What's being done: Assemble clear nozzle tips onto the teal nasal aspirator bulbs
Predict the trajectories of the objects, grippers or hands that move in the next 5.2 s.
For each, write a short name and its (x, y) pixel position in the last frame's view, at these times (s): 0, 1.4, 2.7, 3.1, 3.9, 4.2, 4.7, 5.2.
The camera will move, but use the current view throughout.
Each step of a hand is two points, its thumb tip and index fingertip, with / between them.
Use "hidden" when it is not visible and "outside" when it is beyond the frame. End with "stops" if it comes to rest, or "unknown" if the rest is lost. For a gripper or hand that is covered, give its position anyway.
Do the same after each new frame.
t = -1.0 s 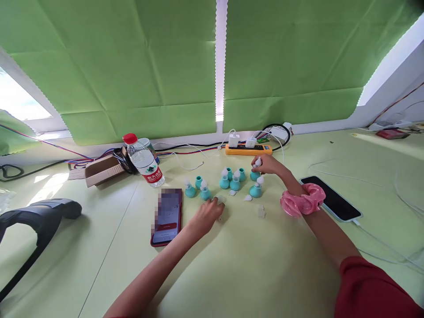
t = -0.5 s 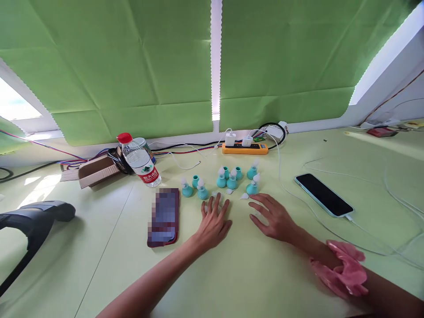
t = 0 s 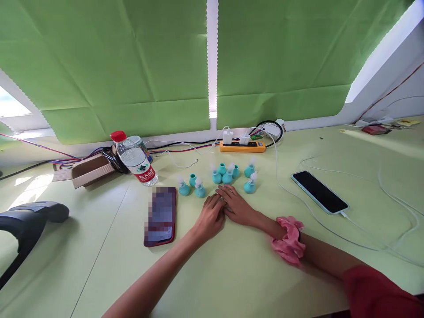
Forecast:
clear plastic nozzle: hidden (236, 206) (219, 206) (220, 205) (221, 212) (220, 216) (231, 217) (231, 225)
left hand: (222, 214)/(230, 205) (215, 213)/(215, 215) (214, 208)/(214, 205) (214, 209)/(214, 207) (180, 249)/(194, 246) (197, 248)/(207, 248) (214, 229)/(219, 222) (217, 222)/(217, 220)
right hand: (225, 207)/(215, 195) (233, 208)/(230, 204) (219, 211)/(221, 207) (219, 210)/(224, 206) (219, 217)/(222, 211) (219, 222)/(220, 215) (230, 222)/(232, 214) (230, 230)/(230, 224)

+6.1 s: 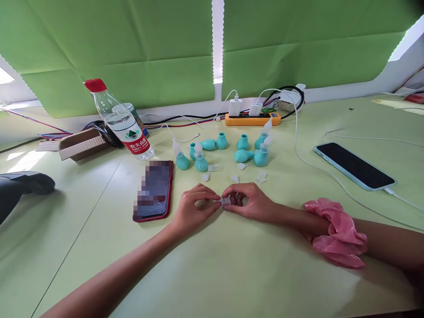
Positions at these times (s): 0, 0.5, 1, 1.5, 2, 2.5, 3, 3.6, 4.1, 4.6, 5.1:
teal aspirator bulb with clear nozzle: (208, 144) (208, 144) (208, 144) (208, 144) (208, 144) (208, 144) (208, 144) (208, 144) (208, 144) (204, 126) (228, 191)
teal aspirator bulb with clear nozzle: (242, 155) (242, 155) (242, 155) (242, 155) (242, 155) (238, 159) (238, 179) (219, 166) stops
clear plastic nozzle: (225, 201) (225, 201) (225, 201) (225, 202) (225, 202) (219, 196) (205, 189) (203, 188) (199, 187) (200, 184) (201, 183)
left hand: (221, 203)/(222, 203) (221, 204)/(224, 201) (220, 205)/(225, 204) (218, 209)/(226, 205) (221, 210)/(225, 205) (213, 202)/(219, 193) (207, 195)/(211, 183) (205, 195)/(205, 186) (203, 191)/(201, 181) (203, 191)/(199, 177) (203, 191)/(204, 179)
right hand: (225, 208)/(223, 202) (225, 207)/(223, 201) (225, 207)/(224, 202) (224, 207)/(223, 201) (227, 205)/(225, 193) (244, 162)/(236, 159) (243, 191)/(241, 175) (216, 171)/(216, 166) (207, 137)/(204, 131) (211, 133)/(208, 124) (243, 189)/(239, 176)

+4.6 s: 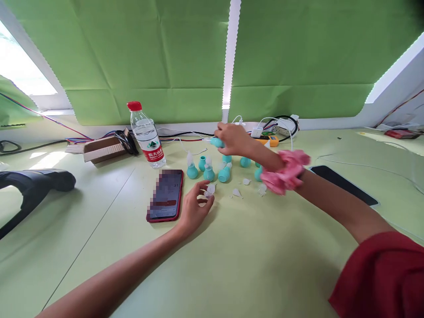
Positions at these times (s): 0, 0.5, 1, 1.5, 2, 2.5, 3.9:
teal aspirator bulb with clear nozzle: (217, 142) (237, 195) stops
teal aspirator bulb: (246, 162) (246, 162) (245, 161) (238, 244) (242, 209) (242, 211) (228, 207)
clear plastic nozzle: (210, 190) (211, 190) (213, 197) (216, 201) (223, 209) (226, 211) (215, 197)
left hand: (213, 197)/(210, 184) (213, 196)/(214, 187) (215, 202)/(216, 194) (222, 204)/(220, 190) (227, 214)/(223, 207) (226, 215)/(233, 205) (219, 203)/(218, 201)
right hand: (221, 149)/(219, 141) (247, 197)/(244, 185) (250, 159)/(246, 157) (245, 254)/(249, 233) (233, 217)/(233, 212) (232, 218)/(236, 208) (223, 214)/(222, 196)

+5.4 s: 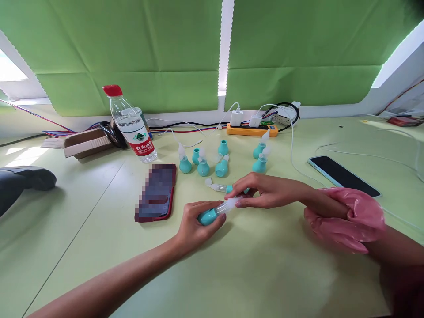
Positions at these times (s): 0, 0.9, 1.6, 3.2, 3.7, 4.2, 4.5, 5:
teal aspirator bulb: (208, 216) (205, 216) (246, 165) stops
clear plastic nozzle: (228, 205) (218, 202) (251, 150) (247, 154) stops
clear plastic nozzle: (261, 182) (261, 182) (261, 182) (245, 187) (240, 186) (230, 189) stops
left hand: (225, 216)/(225, 208) (220, 210)/(219, 201) (221, 214)/(227, 187) (231, 194)/(232, 193) (225, 190)/(230, 190) (225, 197)/(226, 191) (227, 196)/(226, 192) (225, 193)/(229, 189)
right hand: (237, 207)/(227, 206) (224, 197)/(229, 209) (252, 142)/(254, 156) (246, 196)/(240, 189) (239, 190)/(237, 183) (228, 198)/(225, 189) (228, 199)/(224, 190) (229, 201)/(227, 193)

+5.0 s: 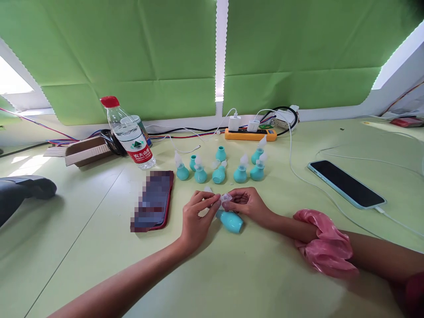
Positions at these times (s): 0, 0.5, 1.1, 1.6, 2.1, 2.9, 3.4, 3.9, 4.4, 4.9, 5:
teal aspirator bulb: (221, 154) (221, 154) (221, 154) (221, 154) (221, 154) (221, 154) (219, 122) (233, 193) (232, 192) (234, 194) (235, 193)
clear plastic nozzle: (225, 199) (227, 199) (226, 203) (223, 207) (223, 207) (225, 212) (203, 195) (201, 191) (209, 188) (214, 189) (215, 189)
left hand: (220, 203)/(224, 199) (215, 205)/(227, 197) (220, 203)/(223, 198) (223, 204)/(227, 208) (224, 207)/(226, 208) (232, 216)/(228, 210) (210, 199)/(206, 190) (204, 193)/(206, 186) (214, 192)/(209, 186) (213, 187)/(208, 193) (213, 185)/(210, 193)
right hand: (224, 211)/(223, 202) (223, 208)/(224, 204) (223, 212)/(218, 200) (224, 215)/(217, 201) (224, 214)/(217, 202) (221, 145)/(213, 135) (217, 128)/(221, 123) (229, 200)/(239, 186) (225, 201)/(224, 198) (226, 199)/(227, 198) (225, 202)/(229, 202)

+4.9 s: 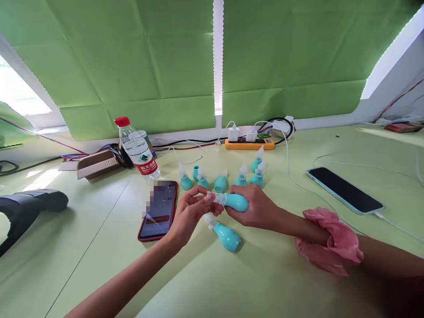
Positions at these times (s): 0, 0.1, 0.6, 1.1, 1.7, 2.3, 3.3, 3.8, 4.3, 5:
teal aspirator bulb: (236, 202) (237, 201) (236, 206) (247, 200) (246, 199) (248, 204) (237, 163) (233, 164) stops
teal aspirator bulb: (195, 173) (195, 173) (195, 173) (195, 173) (195, 173) (195, 173) (195, 173) (195, 174) (218, 187) (211, 202)
clear plastic nozzle: (217, 198) (218, 198) (217, 200) (229, 186) (227, 192) (229, 197) (233, 142) (231, 153) (236, 155) (236, 155)
clear cone nozzle tip: hidden hidden hidden hidden (213, 184) (216, 192) (230, 126) (230, 148) (237, 150) (237, 150)
clear cone nozzle tip: (236, 203) (236, 203) (236, 203) (236, 203) (236, 203) (236, 203) (236, 203) (236, 203) (242, 207) (250, 212)
left hand: (215, 196)/(212, 202) (216, 195)/(213, 202) (222, 198)/(218, 204) (209, 201)/(216, 201) (216, 189)/(218, 180) (218, 194)/(220, 187) (195, 148)/(195, 136) (196, 172)/(205, 168) (213, 194)/(212, 189) (224, 179)/(225, 174)
right hand: (228, 208)/(230, 207) (228, 210)/(231, 210) (224, 216)/(229, 215) (233, 191)/(237, 204) (231, 203)/(236, 204) (236, 207)/(238, 205) (227, 156)/(227, 150) (228, 164)/(228, 155) (233, 199)/(233, 202) (252, 213)/(247, 218)

